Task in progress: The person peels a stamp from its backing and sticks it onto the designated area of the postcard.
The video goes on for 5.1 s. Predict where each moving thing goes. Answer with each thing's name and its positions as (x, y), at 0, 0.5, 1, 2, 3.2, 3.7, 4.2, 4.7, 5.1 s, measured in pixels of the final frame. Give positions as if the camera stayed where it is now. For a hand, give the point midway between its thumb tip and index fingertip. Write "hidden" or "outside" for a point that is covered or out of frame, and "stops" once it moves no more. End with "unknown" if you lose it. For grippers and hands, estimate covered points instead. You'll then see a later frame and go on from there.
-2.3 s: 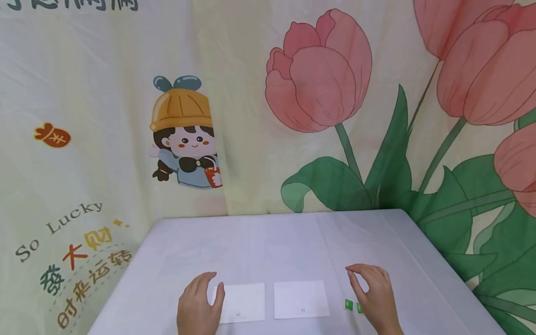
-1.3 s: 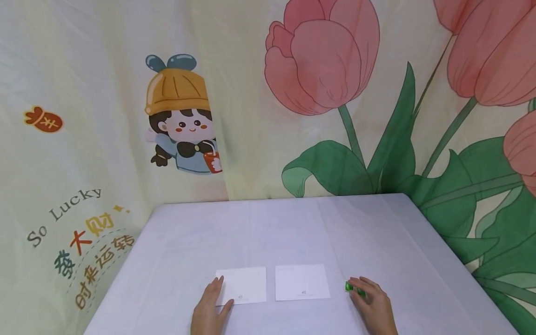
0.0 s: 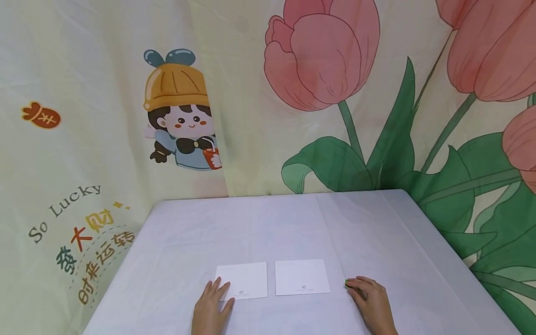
green stamp: (347, 283) (346, 286) (346, 285) (338, 289) (296, 289) (291, 292) stops
right hand: (332, 283) (331, 284) (332, 284) (325, 283) (284, 280) (278, 281) stops

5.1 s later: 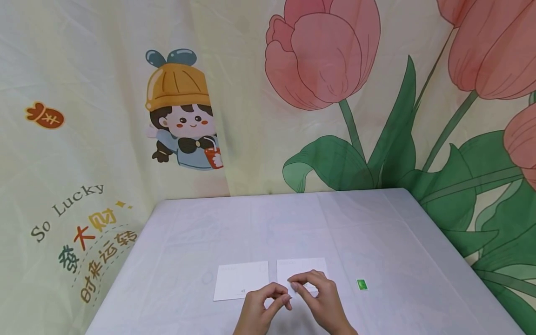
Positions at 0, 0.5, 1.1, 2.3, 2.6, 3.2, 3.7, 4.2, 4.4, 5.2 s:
right hand: (277, 279) (273, 282) (273, 283) (275, 285) (275, 285) (278, 280) (280, 277) (283, 275) (284, 275) (290, 274)

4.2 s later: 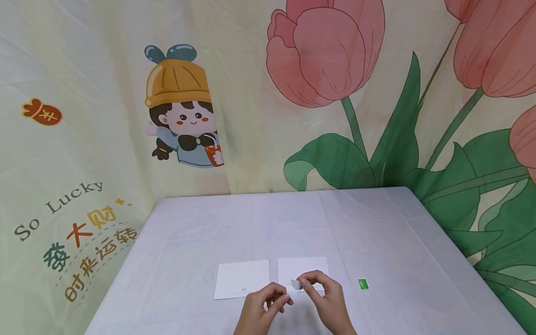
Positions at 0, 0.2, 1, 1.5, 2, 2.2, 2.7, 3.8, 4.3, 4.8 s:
small white backing paper: (296, 284) (296, 284) (301, 283) (308, 281) (313, 291) (320, 295) (346, 298) (352, 296) stops
right hand: (285, 276) (286, 275) (291, 274) (297, 273) (302, 285) (309, 287) (335, 290) (342, 294) (343, 289) (310, 282)

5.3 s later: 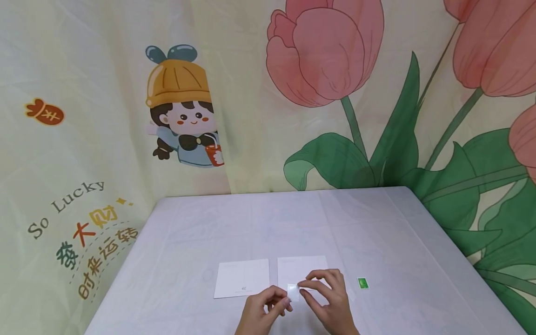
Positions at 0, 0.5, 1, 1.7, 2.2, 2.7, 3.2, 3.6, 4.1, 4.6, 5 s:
green stamp: (293, 291) (294, 296) (289, 297) (283, 298) (276, 275) (265, 256) (262, 264) stops
left hand: (275, 296) (276, 297) (270, 285) (265, 283) (258, 265) (248, 247) (246, 253) stops
right hand: (285, 283) (284, 287) (280, 297) (273, 297) (266, 274) (256, 257) (255, 263) stops

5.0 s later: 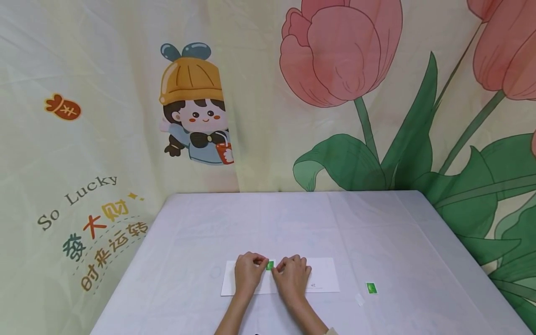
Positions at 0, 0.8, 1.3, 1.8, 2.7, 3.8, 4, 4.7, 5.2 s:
left hand: (253, 256) (253, 257) (247, 252) (231, 255) (225, 274) (219, 272) (228, 270) (288, 279) (293, 286)
right hand: (262, 266) (261, 266) (261, 266) (267, 258) (247, 268) (263, 257) (278, 258) (353, 269) (355, 282)

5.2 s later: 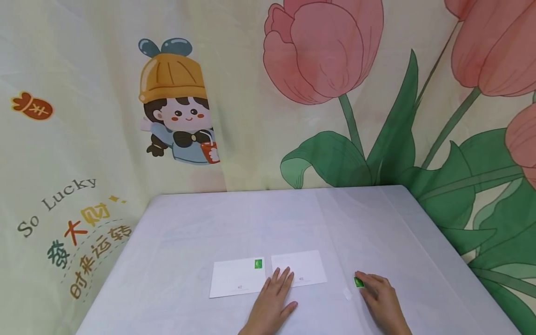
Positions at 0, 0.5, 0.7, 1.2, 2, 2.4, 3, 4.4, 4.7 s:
green stamp: (358, 282) (358, 283) (358, 284) (357, 284) (355, 286) (351, 291) (331, 291) (297, 287) (297, 287)
right hand: (343, 278) (342, 280) (342, 280) (341, 282) (342, 285) (338, 285) (317, 280) (285, 276) (286, 275)

